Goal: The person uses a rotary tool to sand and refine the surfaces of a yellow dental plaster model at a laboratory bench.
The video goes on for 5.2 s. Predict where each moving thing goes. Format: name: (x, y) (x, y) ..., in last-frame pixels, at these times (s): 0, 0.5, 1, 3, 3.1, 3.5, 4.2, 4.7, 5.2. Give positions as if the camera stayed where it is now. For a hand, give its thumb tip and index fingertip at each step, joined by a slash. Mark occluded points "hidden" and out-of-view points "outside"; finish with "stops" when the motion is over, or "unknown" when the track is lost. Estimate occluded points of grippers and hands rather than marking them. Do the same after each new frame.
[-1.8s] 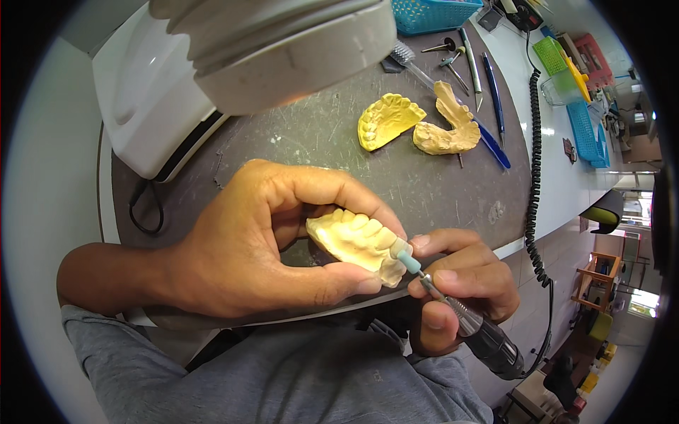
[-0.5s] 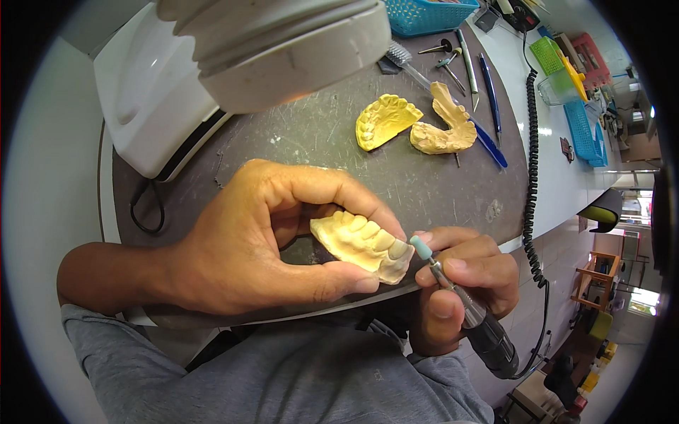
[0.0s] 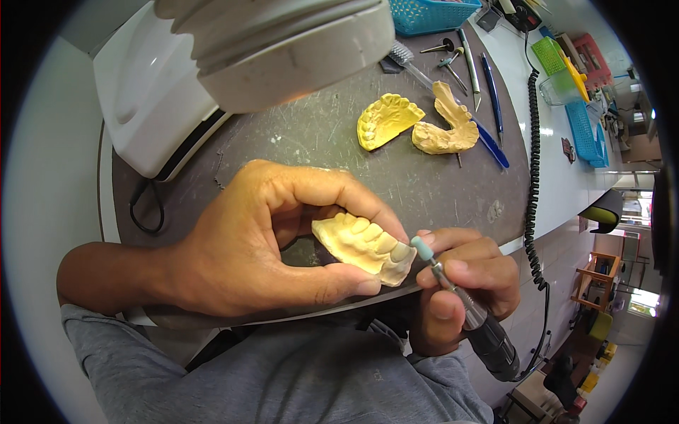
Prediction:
right hand: (420, 297)/(455, 261) (413, 291)/(447, 259) (411, 296)/(444, 264) (419, 290)/(446, 258) (424, 286)/(447, 255) (434, 290)/(458, 253) (430, 302)/(458, 266) (422, 301)/(455, 267) (415, 303)/(451, 268)

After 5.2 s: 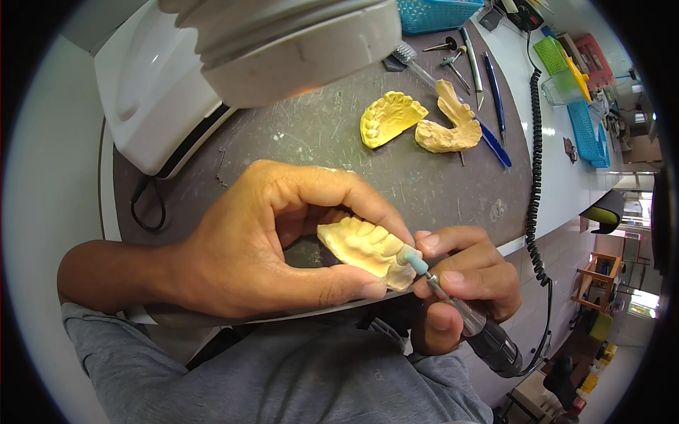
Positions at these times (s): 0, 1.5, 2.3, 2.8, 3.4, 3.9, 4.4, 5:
black and silver rotary tool: (475, 323) (480, 320) (483, 317) stops
right hand: (416, 303)/(453, 268) (425, 300)/(454, 268) (442, 296)/(466, 258) (439, 295)/(462, 259) (438, 290)/(462, 254) (432, 292)/(456, 253) (432, 302)/(454, 259) (429, 303)/(454, 262)

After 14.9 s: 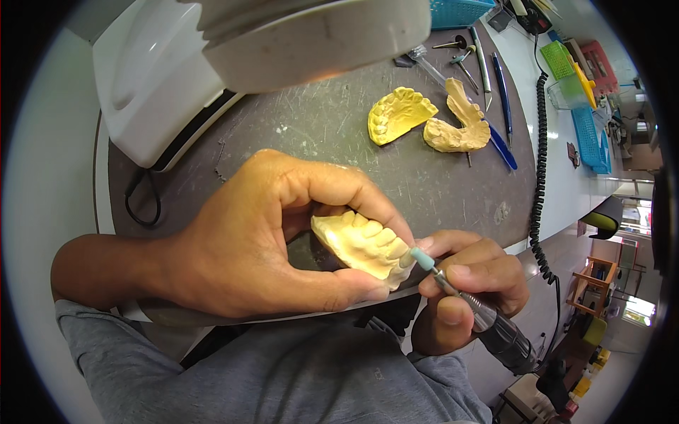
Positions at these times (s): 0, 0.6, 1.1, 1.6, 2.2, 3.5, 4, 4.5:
right hand: (438, 300)/(460, 265) (441, 296)/(463, 264) (440, 296)/(462, 262) (438, 293)/(457, 263) (440, 292)/(458, 263) (424, 292)/(454, 261) (434, 294)/(458, 258) (428, 294)/(454, 261)

